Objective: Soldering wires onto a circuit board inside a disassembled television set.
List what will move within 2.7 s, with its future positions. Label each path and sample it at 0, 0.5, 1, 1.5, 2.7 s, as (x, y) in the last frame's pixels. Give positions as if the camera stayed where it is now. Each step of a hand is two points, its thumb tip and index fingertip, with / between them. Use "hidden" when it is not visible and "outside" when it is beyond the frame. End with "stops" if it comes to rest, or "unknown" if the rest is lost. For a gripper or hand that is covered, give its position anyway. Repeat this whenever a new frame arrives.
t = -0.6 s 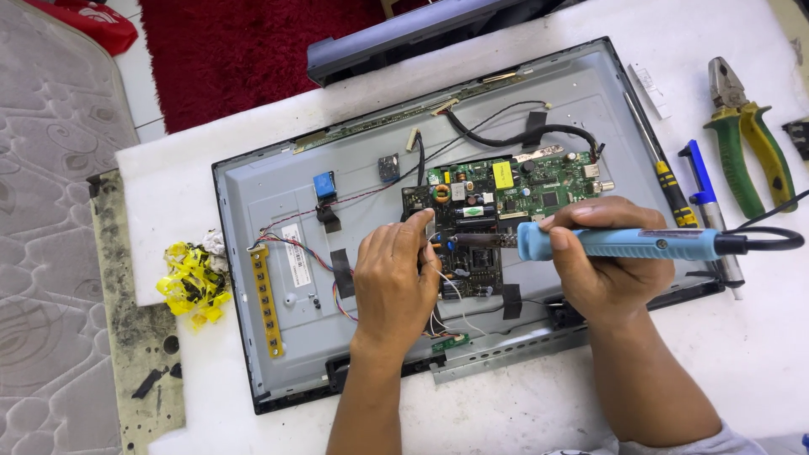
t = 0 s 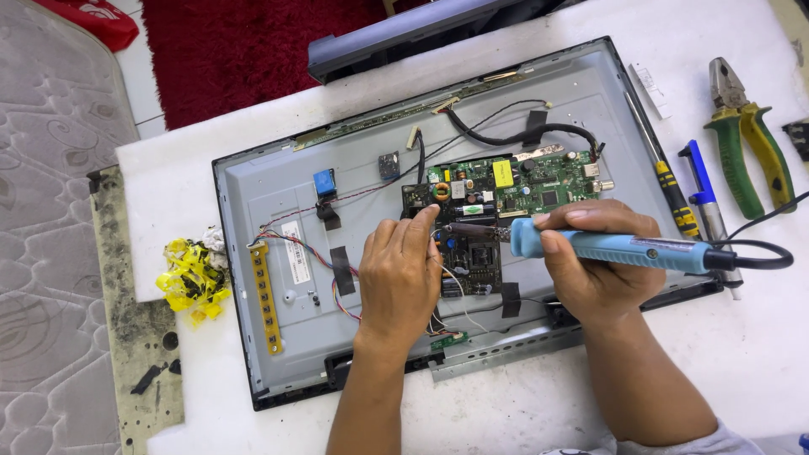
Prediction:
light blue soldering iron: (604, 246) (598, 247) (605, 248) (598, 250) (591, 236)
left hand: (426, 240)/(434, 208) (427, 238)/(428, 209) (425, 240)/(431, 212) (426, 240)/(432, 211) (397, 262)/(408, 229)

